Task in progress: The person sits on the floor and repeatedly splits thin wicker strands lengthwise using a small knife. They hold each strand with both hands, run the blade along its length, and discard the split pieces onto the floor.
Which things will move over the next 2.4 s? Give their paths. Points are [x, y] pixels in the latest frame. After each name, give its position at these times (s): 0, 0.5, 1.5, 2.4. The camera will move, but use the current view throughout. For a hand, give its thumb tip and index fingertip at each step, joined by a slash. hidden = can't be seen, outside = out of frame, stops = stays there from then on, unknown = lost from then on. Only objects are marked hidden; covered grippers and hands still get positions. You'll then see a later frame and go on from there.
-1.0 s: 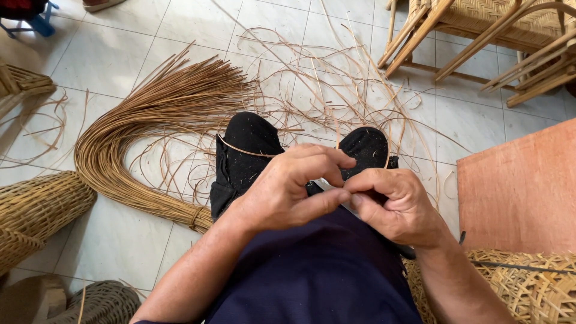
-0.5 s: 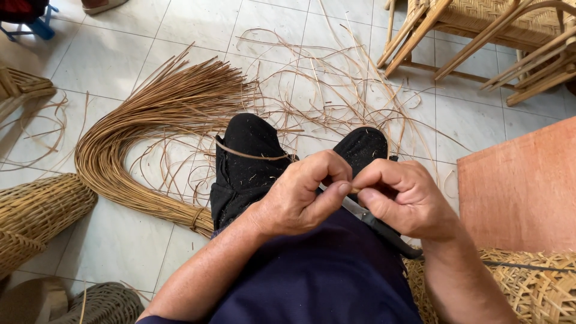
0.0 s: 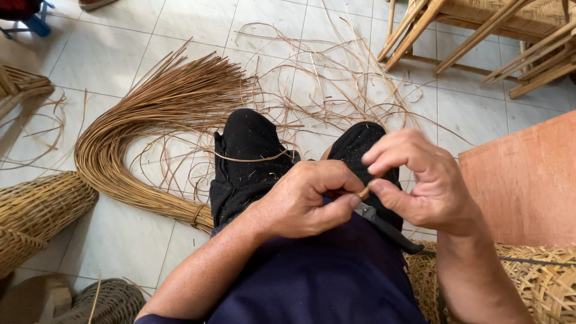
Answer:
left hand: [359, 197]/[360, 199] [359, 191]/[354, 193] [358, 195]/[348, 198] [353, 199]/[357, 198]
right hand: [372, 181]/[375, 173] [372, 183]/[377, 189] [370, 192]/[384, 200] [378, 189]/[373, 182]

